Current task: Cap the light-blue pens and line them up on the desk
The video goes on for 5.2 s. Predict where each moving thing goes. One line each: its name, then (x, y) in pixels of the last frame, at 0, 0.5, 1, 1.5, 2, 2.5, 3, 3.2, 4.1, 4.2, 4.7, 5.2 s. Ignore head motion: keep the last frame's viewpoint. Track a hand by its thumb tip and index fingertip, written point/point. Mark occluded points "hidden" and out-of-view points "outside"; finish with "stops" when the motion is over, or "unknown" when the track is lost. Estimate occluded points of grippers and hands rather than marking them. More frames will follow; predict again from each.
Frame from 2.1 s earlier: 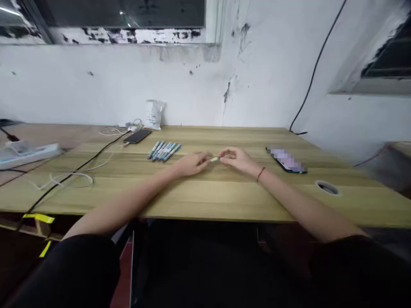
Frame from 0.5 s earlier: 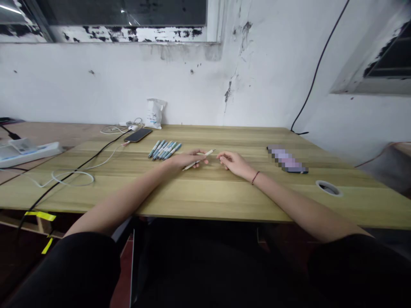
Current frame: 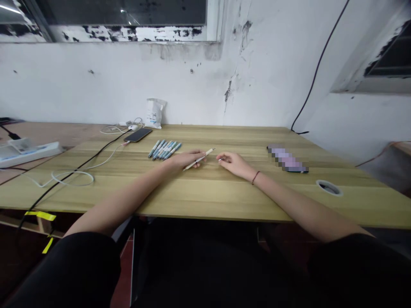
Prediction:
cream and white pen: (198, 159) (198, 159) (199, 160) (202, 159) (203, 161) (204, 160) (206, 161) (207, 161) (208, 159) (208, 158) stops
left hand: (209, 154)/(207, 160) (209, 160)/(206, 162) (208, 161)/(208, 160) (210, 158)/(208, 162) (210, 160)/(208, 165) (210, 159)/(209, 163) (211, 158)/(213, 159) (213, 161)/(212, 162) (211, 158)/(212, 159) (211, 157)/(211, 159) (211, 157)/(216, 156) (211, 156)/(214, 153)
right hand: (219, 162)/(216, 161) (220, 162)/(216, 161) (220, 161)/(216, 160) (221, 155)/(220, 159) (221, 155)/(222, 154) (219, 158)/(218, 156) (219, 155)/(221, 163) (219, 155)/(220, 163) (219, 157)/(219, 156) (219, 157)/(219, 155) (221, 152)/(221, 161) (220, 155)/(218, 157)

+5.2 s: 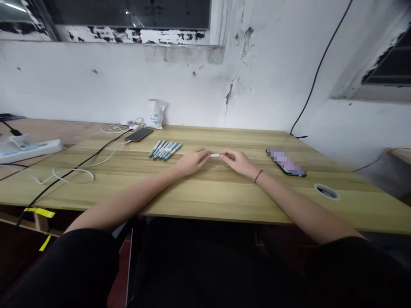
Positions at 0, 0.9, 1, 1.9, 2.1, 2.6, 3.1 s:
right hand: (220, 156)/(218, 159) (222, 158)/(221, 158) (222, 156)/(222, 161) (221, 158)/(221, 161) (223, 155)/(223, 161) (225, 153)/(222, 151) (226, 153)/(225, 156)

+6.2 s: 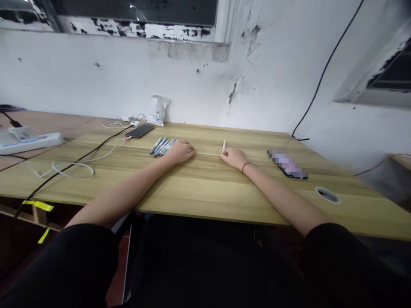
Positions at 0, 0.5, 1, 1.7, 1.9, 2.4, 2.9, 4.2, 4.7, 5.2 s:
light-blue pen: hidden hidden hidden (181, 149) (194, 141) (207, 143) (212, 148) (210, 153) (210, 157) (210, 158)
left hand: (195, 151)/(194, 152) (195, 152)/(195, 153) (195, 152)/(196, 153) (186, 146)/(182, 149) (196, 141)/(195, 135) (204, 145)/(206, 135) (200, 144)/(205, 141) (211, 154)/(215, 152) (214, 158)/(214, 157) (215, 157)/(218, 158)
right hand: (222, 154)/(226, 159) (221, 154)/(225, 159) (222, 154)/(225, 158) (221, 162)/(221, 164) (217, 160)/(216, 160) (220, 157)/(219, 155) (225, 157)/(226, 164) (221, 155)/(218, 156) stops

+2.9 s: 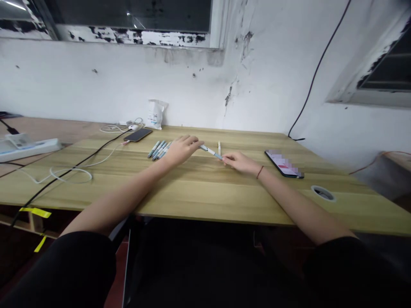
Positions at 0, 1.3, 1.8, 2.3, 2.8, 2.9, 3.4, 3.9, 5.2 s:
light-blue pen: (209, 151) (208, 156) (208, 159) (207, 160) (207, 160) (207, 160) (204, 163) (203, 164) (200, 165)
left hand: (197, 147)/(202, 144) (209, 157)/(213, 154) (211, 160)/(212, 159) (212, 159)/(216, 160) (213, 161)/(213, 161) (212, 161)/(215, 158) (212, 166)/(217, 160) (212, 165)/(215, 160) (209, 161)/(208, 162)
right hand: (222, 159)/(223, 166) (218, 156)/(216, 158) (217, 159)/(217, 157) (217, 159)/(216, 160) (218, 160)/(217, 157) (218, 160)/(217, 156) (218, 161)/(217, 156) (219, 162)/(216, 162) (219, 161)/(222, 165)

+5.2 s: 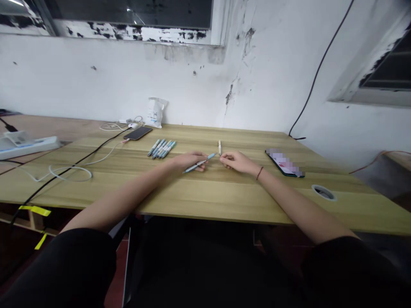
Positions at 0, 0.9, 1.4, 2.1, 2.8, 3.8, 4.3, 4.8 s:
left hand: (210, 159)/(209, 161) (211, 165)/(214, 160) (211, 161)/(214, 161) (212, 165)/(214, 162) (212, 161)/(215, 163) (212, 161)/(213, 167) stops
right hand: (220, 160)/(222, 164) (222, 160)/(222, 158) (221, 159)/(221, 158) (220, 160)/(220, 157) (220, 160)/(217, 158) (219, 161)/(217, 158) (220, 162)/(217, 157) (218, 160)/(220, 168)

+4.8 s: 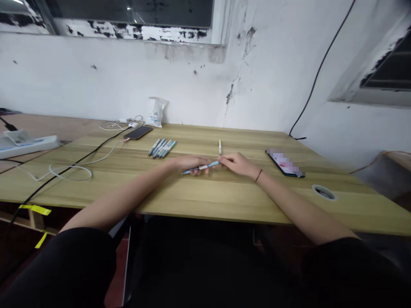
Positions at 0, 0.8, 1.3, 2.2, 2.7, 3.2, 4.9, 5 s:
light-blue pen: (201, 168) (202, 168) (201, 167) (201, 166) (202, 166) (213, 148) (222, 147) (222, 147)
left hand: (212, 164)/(214, 169) (214, 167)/(217, 163) (213, 164)/(213, 166) (213, 160)/(214, 165) (215, 164)/(212, 170) (208, 155)/(211, 146) unknown
right hand: (218, 160)/(220, 167) (218, 161)/(218, 166) (218, 161)/(216, 163) (218, 161)/(216, 162) (217, 159)/(220, 168) (226, 147)/(225, 155) (226, 155)/(225, 156) (227, 155)/(225, 156)

